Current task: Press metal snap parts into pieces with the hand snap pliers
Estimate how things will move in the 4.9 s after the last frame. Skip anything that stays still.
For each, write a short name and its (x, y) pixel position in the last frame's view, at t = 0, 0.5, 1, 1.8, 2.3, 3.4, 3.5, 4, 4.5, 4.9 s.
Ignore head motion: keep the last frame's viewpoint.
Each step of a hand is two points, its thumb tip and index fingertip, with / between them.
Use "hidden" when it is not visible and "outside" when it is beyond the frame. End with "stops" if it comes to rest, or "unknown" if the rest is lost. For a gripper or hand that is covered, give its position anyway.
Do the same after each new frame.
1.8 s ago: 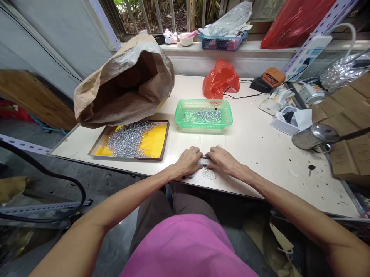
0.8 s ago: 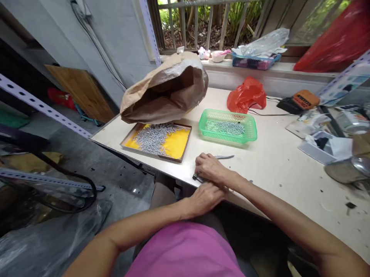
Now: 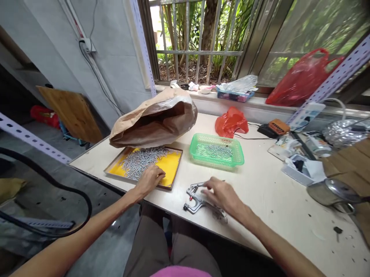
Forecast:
silver hand snap pliers: (202, 199) (205, 198) (206, 197) (205, 197) (206, 197) (213, 199) (213, 195) (199, 198) stops
left hand: (166, 175)/(166, 179) (197, 198)/(193, 201) (198, 201)/(192, 206) (198, 206)/(193, 209) (198, 206)/(194, 210) (211, 200)/(209, 197) (211, 200)/(212, 196) (216, 219)/(222, 217) (160, 166)/(161, 168) (162, 156)/(159, 159)
right hand: (206, 187)/(205, 186) (212, 204)/(212, 206) (213, 204)/(214, 206) (214, 202)/(212, 205) (213, 207)/(211, 180) (215, 199)/(217, 199) (215, 202)/(217, 195) (203, 191)/(201, 190) (199, 166)/(197, 164) (211, 177)/(206, 174)

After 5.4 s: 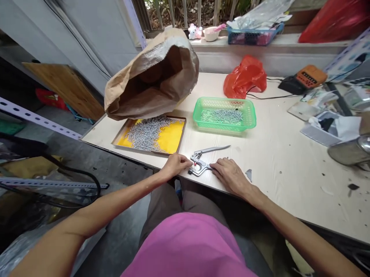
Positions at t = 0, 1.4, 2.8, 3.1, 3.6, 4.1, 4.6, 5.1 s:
left hand: (193, 164)/(190, 168) (198, 170)/(191, 176) (221, 180)/(226, 174) (220, 184)/(221, 179) (216, 183)/(220, 176) (157, 137)/(158, 141) (158, 136)/(159, 137) (194, 164)/(192, 166)
right hand: (214, 170)/(211, 169) (215, 173)/(214, 153) (225, 148)/(227, 149) (193, 166)/(195, 167) (186, 146)/(183, 148) (214, 148)/(210, 146) (213, 171)/(209, 169) (214, 169)/(214, 170)

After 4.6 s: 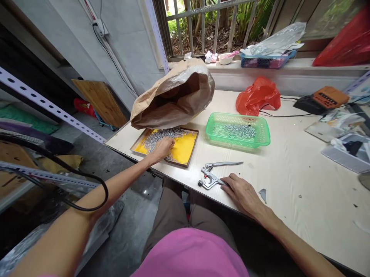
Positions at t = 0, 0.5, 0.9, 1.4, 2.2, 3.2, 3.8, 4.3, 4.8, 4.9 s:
silver hand snap pliers: (214, 176) (216, 175) (217, 175) (218, 175) (219, 176) (231, 179) (215, 175) (212, 177) stops
left hand: (172, 145)/(174, 146) (206, 175)/(204, 177) (208, 177)/(206, 180) (208, 179)/(205, 182) (210, 178)/(203, 183) (229, 184)/(229, 175) (231, 193)/(240, 190) (223, 207)/(226, 206) (172, 146)/(171, 148) (171, 146)/(171, 147)
right hand: (224, 185)/(221, 183) (226, 183)/(225, 184) (226, 183)/(226, 183) (225, 184)/(225, 176) (226, 184)/(228, 165) (232, 184)/(236, 179) (237, 168)/(237, 166) (203, 180)/(205, 182) (229, 129)/(230, 127) (232, 133)/(234, 131)

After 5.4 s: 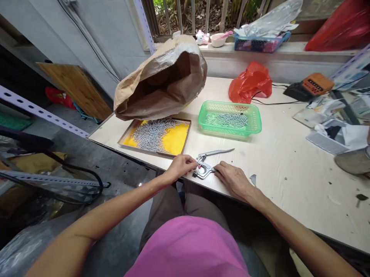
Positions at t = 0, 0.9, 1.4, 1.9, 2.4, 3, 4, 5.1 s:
silver hand snap pliers: (208, 165) (211, 166) (211, 167) (211, 168) (215, 168) (223, 171) (206, 170) (209, 167)
left hand: (197, 165)/(196, 167) (202, 171)/(195, 175) (202, 171)/(195, 176) (203, 174)/(196, 177) (210, 175)/(210, 167) (221, 173)/(219, 169) (228, 197)/(225, 190) (189, 156)/(189, 159)
right hand: (217, 172)/(216, 175) (218, 175)/(219, 154) (220, 175)/(221, 155) (219, 176)/(221, 155) (221, 174)/(219, 161) (224, 174)/(228, 174) (189, 172)/(191, 173) (218, 173)/(218, 175)

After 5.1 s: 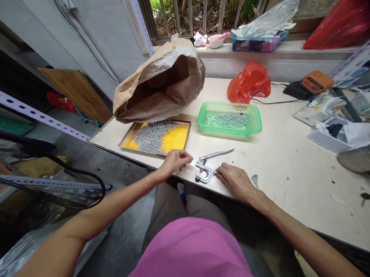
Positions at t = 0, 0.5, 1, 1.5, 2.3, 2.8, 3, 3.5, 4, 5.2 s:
silver hand snap pliers: (209, 168) (210, 168) (210, 168) (211, 169) (222, 169) (207, 169) (207, 169) (207, 174) (207, 174) (209, 169)
left hand: (190, 158)/(189, 160) (202, 172)/(198, 177) (203, 174)/(196, 179) (204, 174)/(202, 172) (221, 172)/(221, 168) (228, 189)/(233, 183) (223, 191)/(227, 189) (199, 160)/(203, 158) (161, 136)/(163, 139) (201, 175)/(196, 178)
right hand: (218, 174)/(219, 176) (219, 173)/(220, 176) (221, 179)/(221, 152) (221, 176)/(223, 164) (225, 173)/(227, 169) (222, 155)/(222, 156) (201, 172)/(203, 173) (220, 121)/(218, 121) (226, 160)/(222, 156) (225, 179)/(225, 182)

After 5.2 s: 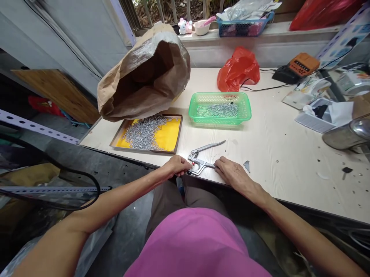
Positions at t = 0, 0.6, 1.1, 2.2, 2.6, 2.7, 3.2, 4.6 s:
silver hand snap pliers: (202, 161) (202, 161) (213, 158) (198, 163) (195, 164) stops
left hand: (194, 167)/(190, 170) (196, 168)/(188, 171) (211, 168)/(212, 154) (220, 188)/(224, 183) (156, 138)/(159, 138) (153, 132)/(155, 133) (156, 129)/(157, 132) (182, 156)/(181, 155)
right hand: (218, 168)/(218, 171) (215, 169)/(215, 149) (216, 168)/(217, 156) (197, 159)/(196, 160) (184, 147)/(183, 148) (198, 124)/(196, 123) (212, 140)/(209, 140) (193, 152)/(189, 146)

